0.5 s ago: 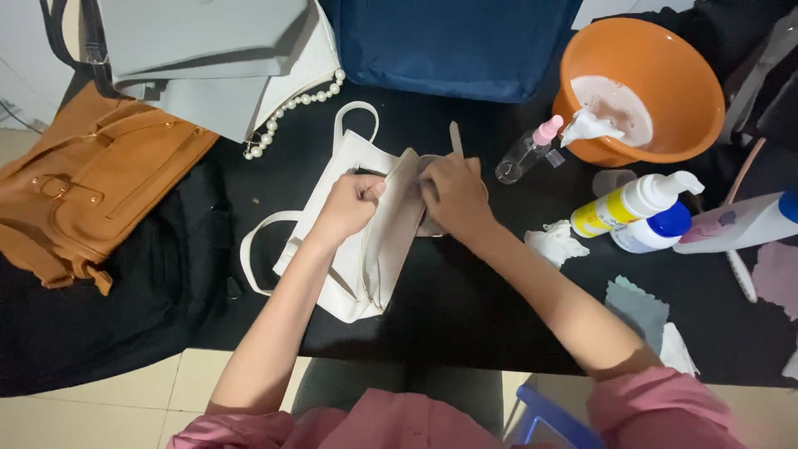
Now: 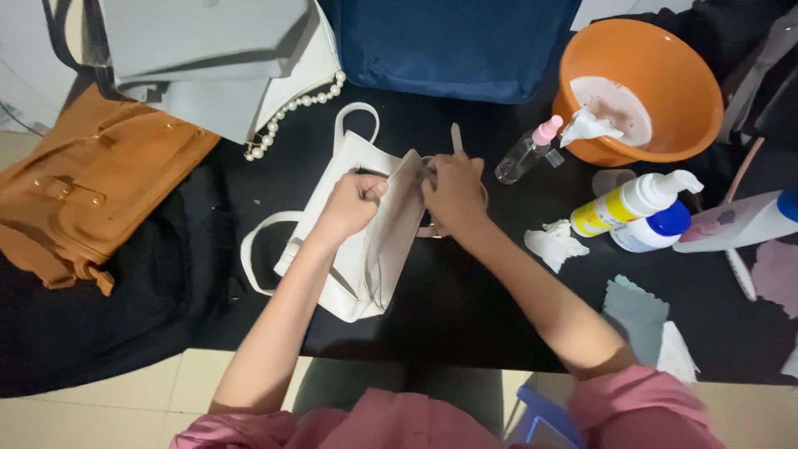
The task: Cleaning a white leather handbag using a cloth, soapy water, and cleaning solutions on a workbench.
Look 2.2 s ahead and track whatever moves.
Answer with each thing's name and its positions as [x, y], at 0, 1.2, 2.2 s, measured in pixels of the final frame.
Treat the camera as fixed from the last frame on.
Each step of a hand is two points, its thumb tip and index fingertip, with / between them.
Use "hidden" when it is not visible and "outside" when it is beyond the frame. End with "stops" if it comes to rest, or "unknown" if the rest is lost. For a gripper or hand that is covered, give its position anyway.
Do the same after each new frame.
small grey-purple cloth: hidden [389, 299] [387, 264]
left hand: [380, 187]/[388, 189] [385, 184]/[391, 184] [360, 252]/[363, 263]
right hand: [424, 185]/[427, 174] [397, 308]/[384, 304] [388, 275]/[380, 264]

